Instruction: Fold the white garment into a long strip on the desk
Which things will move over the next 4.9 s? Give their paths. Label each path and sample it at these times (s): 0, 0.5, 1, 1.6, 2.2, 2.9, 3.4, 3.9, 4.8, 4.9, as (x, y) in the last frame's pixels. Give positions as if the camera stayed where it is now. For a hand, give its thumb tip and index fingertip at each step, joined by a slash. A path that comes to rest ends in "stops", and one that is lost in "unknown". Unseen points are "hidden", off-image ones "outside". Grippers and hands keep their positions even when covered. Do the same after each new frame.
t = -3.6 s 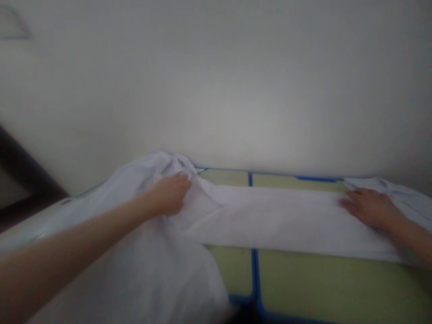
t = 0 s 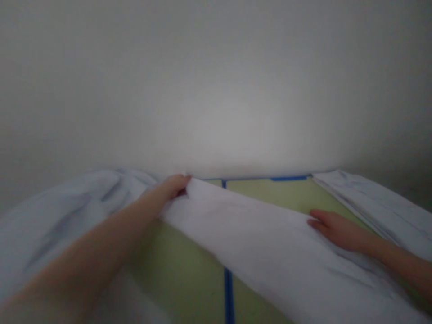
white collared shirt: (277, 248) (279, 245) (282, 245) (282, 233) (280, 235) (277, 234) (277, 225) (268, 220) (271, 232) (273, 234)
right hand: (310, 222)/(314, 228) (321, 220)/(332, 227) (345, 224)/(353, 225) (381, 263)/(388, 264) outside outside outside outside outside outside

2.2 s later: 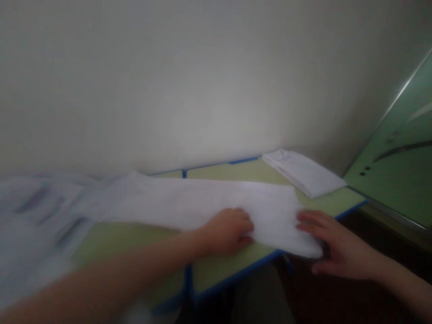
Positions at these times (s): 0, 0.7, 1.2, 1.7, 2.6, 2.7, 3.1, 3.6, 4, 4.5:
white collared shirt: (219, 202) (218, 203) (214, 194) (208, 193) (213, 204) (215, 204) (209, 203) (220, 212) (205, 204) (210, 209)
left hand: (253, 244)/(248, 239) (277, 244)/(271, 233) (273, 199)/(265, 201) (272, 188)/(266, 193) (277, 249)/(277, 247) (277, 245)/(277, 244) (264, 210)/(257, 200) (216, 204)/(214, 188) (249, 248)/(251, 218) (289, 238)/(283, 237)
right hand: (316, 264)/(299, 230) (323, 237)/(302, 223) (311, 239)/(315, 205) (308, 209)/(308, 194) (318, 221)/(316, 206) (317, 224)/(313, 209) (312, 194)/(292, 205) (298, 193)/(294, 187) (288, 200)/(284, 198) (306, 210)/(309, 203)

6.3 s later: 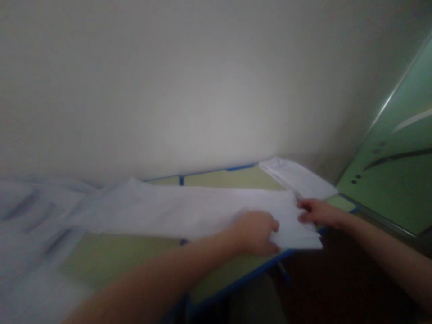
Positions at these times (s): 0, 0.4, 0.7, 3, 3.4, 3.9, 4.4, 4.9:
white collared shirt: (209, 212) (210, 213) (209, 213) (77, 263) (141, 255) (137, 234) (159, 278) (166, 287)
left hand: (280, 250)/(275, 233) (282, 244)/(276, 242) (284, 252)/(279, 250) outside (124, 241)/(141, 225) (104, 239)/(108, 218) outside outside/(134, 307)
right hand: (299, 216)/(297, 210) (295, 210)/(301, 211) (298, 216)/(303, 212) (13, 207)/(48, 204) (129, 228)/(135, 221) (128, 288)/(116, 259) (209, 256)/(187, 241) outside/(195, 299)

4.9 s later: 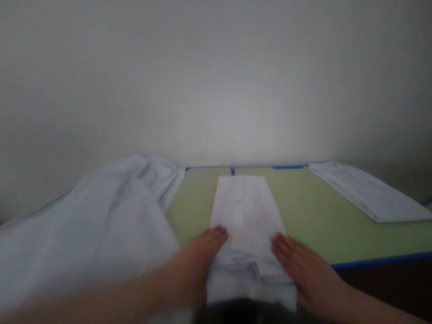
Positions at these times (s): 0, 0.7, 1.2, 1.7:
white collared shirt: (248, 234) (292, 197) (252, 232) (254, 233)
left hand: (212, 293)/(230, 238) (243, 117)/(249, 110) unknown
right hand: (299, 283)/(271, 250) (360, 120)/(341, 117) (265, 176)/(267, 175) (268, 190)/(268, 189)

